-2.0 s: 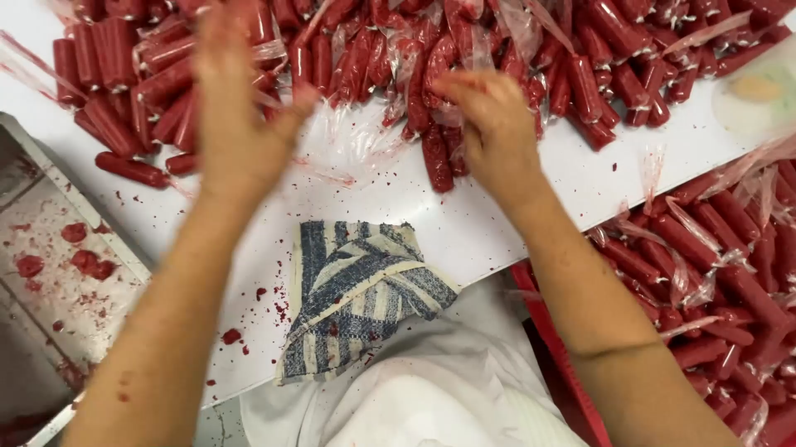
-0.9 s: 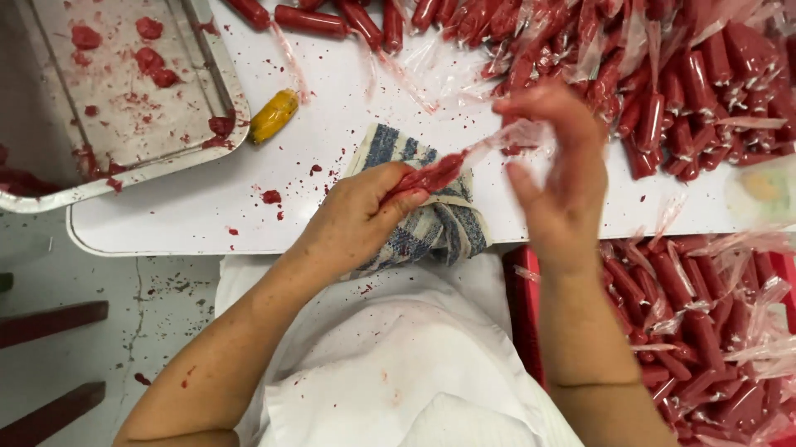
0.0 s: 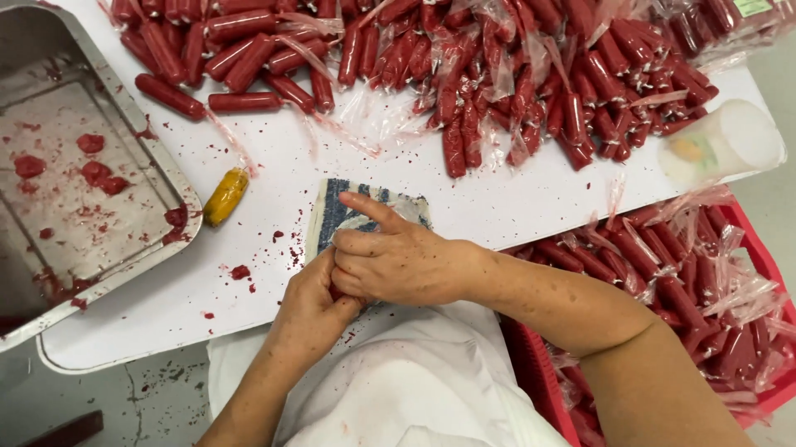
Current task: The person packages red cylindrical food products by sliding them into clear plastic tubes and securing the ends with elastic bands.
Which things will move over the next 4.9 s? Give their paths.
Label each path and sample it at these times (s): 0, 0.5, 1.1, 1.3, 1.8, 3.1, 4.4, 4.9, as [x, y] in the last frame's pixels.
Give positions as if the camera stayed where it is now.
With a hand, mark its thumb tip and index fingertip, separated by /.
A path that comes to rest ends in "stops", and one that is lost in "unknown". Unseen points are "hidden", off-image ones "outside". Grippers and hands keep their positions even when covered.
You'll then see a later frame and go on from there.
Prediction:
red sausage in clear plastic tube: [341, 286] [321, 288] outside [192, 357] [265, 253] [357, 294] [367, 240] [378, 233]
left hand: [366, 296]/[357, 276] [332, 285]/[312, 313] outside/[174, 431] [184, 327]/[208, 340] [238, 228]/[268, 228] [349, 341]/[356, 348] [385, 281]/[359, 236] [372, 262]/[348, 231]
right hand: [343, 259]/[359, 271] [327, 248]/[349, 249] outside [138, 309]/[91, 296] [276, 235]/[288, 256] [377, 327]/[371, 347] [375, 242]/[362, 254] [357, 242]/[367, 221]

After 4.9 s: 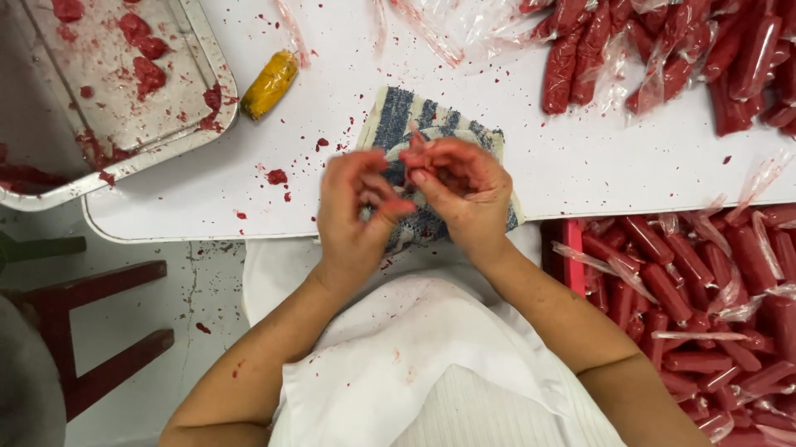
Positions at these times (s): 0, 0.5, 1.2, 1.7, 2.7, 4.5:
red sausage in clear plastic tube: [435, 171] [430, 208] hidden hidden hidden hidden
red sausage in clear plastic tube: hidden outside outside [649, 3] [427, 211] [224, 281]
left hand: [421, 204]/[400, 161] [431, 186]/[430, 187] unknown
right hand: [408, 176]/[426, 153] [427, 226]/[398, 201] [504, 139]/[492, 110] [659, 26]/outside [479, 193]/[473, 199] [154, 76]/[54, 89]

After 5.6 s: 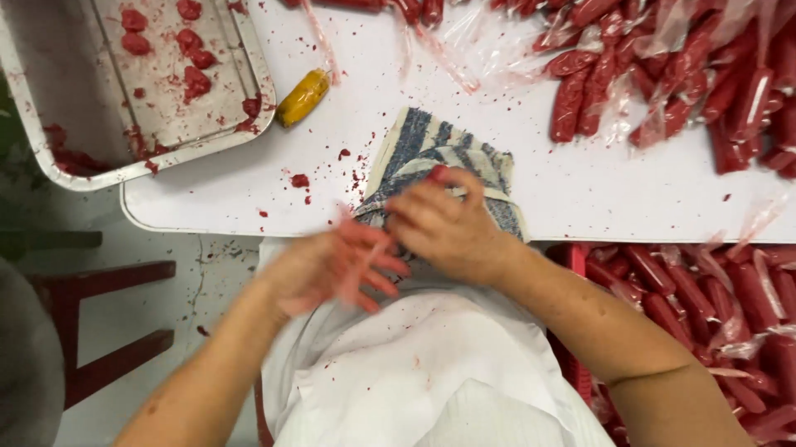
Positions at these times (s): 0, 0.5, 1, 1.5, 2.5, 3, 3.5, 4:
red sausage in clear plastic tube: [429, 192] [435, 253] [409, 146] [433, 207] [433, 190] [469, 193] [491, 197] hidden
left hand: [339, 209]/[387, 229] [401, 286]/[406, 294] [439, 187]/[448, 206] [416, 208]/[416, 198] [436, 182]/[441, 179] [464, 144]/[469, 81] [396, 107]/[398, 113] [410, 141]/[417, 122]
right hand: [390, 229]/[399, 222] [445, 292]/[433, 298] [448, 166]/[443, 174] [435, 204]/[428, 216] [423, 189]/[417, 162] [478, 173]/[454, 199] [493, 155]/[466, 186] outside

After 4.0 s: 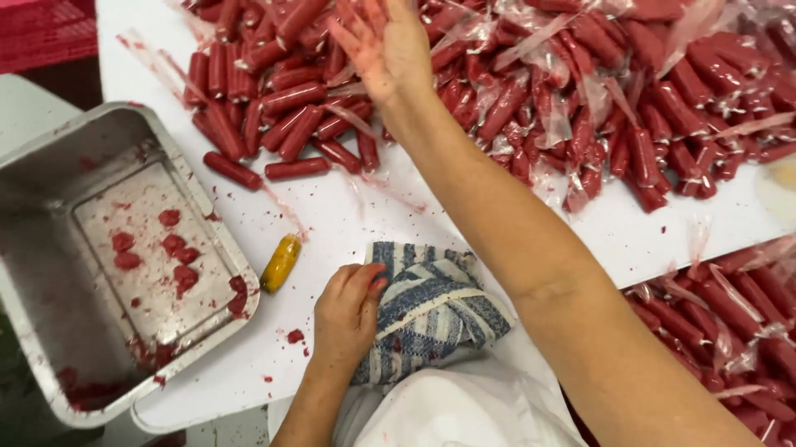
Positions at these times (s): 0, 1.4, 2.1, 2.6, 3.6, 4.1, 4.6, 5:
red sausage in clear plastic tube: hidden hidden [400, 279] [431, 325] [409, 352] [400, 351] [361, 391] outside
left hand: [380, 281]/[381, 264] [403, 256]/[410, 255] [379, 294]/[395, 255] [422, 337]/[430, 293] [429, 357]/[400, 359] [416, 355]/[408, 321] [386, 425]/[385, 385] outside

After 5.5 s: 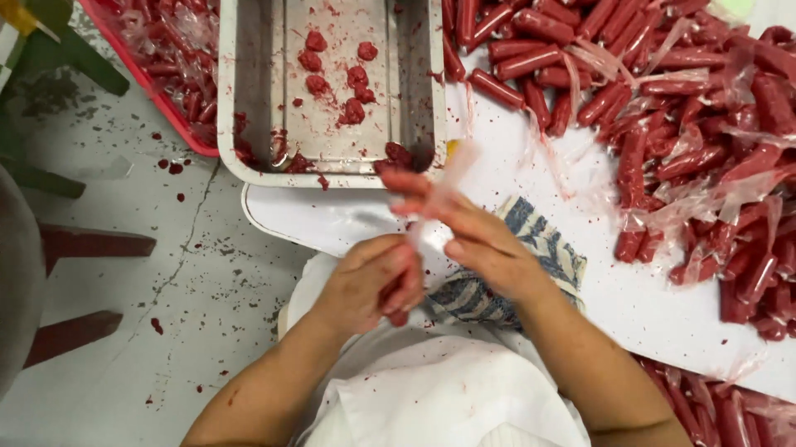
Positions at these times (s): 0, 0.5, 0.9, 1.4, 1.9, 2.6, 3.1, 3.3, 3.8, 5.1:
red sausage in clear plastic tube: [398, 288] [538, 280] [561, 305] [490, 278] [508, 321] [557, 296] [571, 263] [573, 265] [580, 268] [561, 269]
small yellow-handled tool: [451, 150] [451, 150] [451, 150] [451, 150] [451, 150] [451, 150] [462, 161] [508, 230] [588, 282] [524, 280]
left hand: [405, 258]/[407, 291] [564, 291]/[576, 282] [596, 320]/[587, 313] [445, 321]/[447, 335] [522, 305]/[530, 305] [543, 302]/[527, 317] [431, 204]/[468, 162] [495, 242]/[509, 221] [568, 289]/[589, 276] [515, 287]/[533, 271]
right hand: [432, 238]/[405, 217] [526, 283]/[507, 296] [564, 292]/[542, 301] [467, 314]/[462, 308] [547, 312]/[544, 309] [562, 301]/[551, 310] [597, 260]/[592, 246] [599, 263]/[593, 248] [601, 276]/[588, 257] [591, 270]/[593, 263]

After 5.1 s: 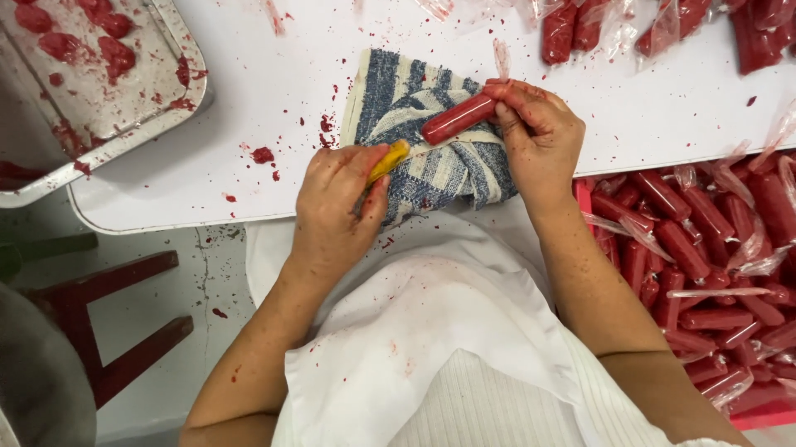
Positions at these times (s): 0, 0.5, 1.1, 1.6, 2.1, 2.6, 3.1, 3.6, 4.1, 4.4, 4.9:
red sausage in clear plastic tube: [459, 118] [457, 119] [462, 117] [461, 117] [452, 118] [412, 147] [394, 160] [415, 153] [424, 189] outside hidden
small yellow-handled tool: [387, 161] [404, 157] [423, 133] [402, 144] [293, 52] stops
left hand: [381, 174]/[385, 147] [394, 176]/[404, 145] [414, 164]/[434, 126] [395, 157]/[401, 127] [432, 160]/[402, 48] [412, 175]/[395, 148] [397, 168]/[382, 153] [401, 152]/[413, 149] [381, 109]/[387, 113] [366, 92]/[342, 40] [391, 96]/[379, 53]
right hand: [498, 101]/[494, 91] [497, 103]/[492, 94] [497, 103]/[491, 93] [495, 100]/[491, 91] [462, 130]/[441, 128] [431, 161]/[397, 167] [407, 171]/[384, 153] [398, 158]/[403, 115] [403, 144]/[393, 179] outside outside

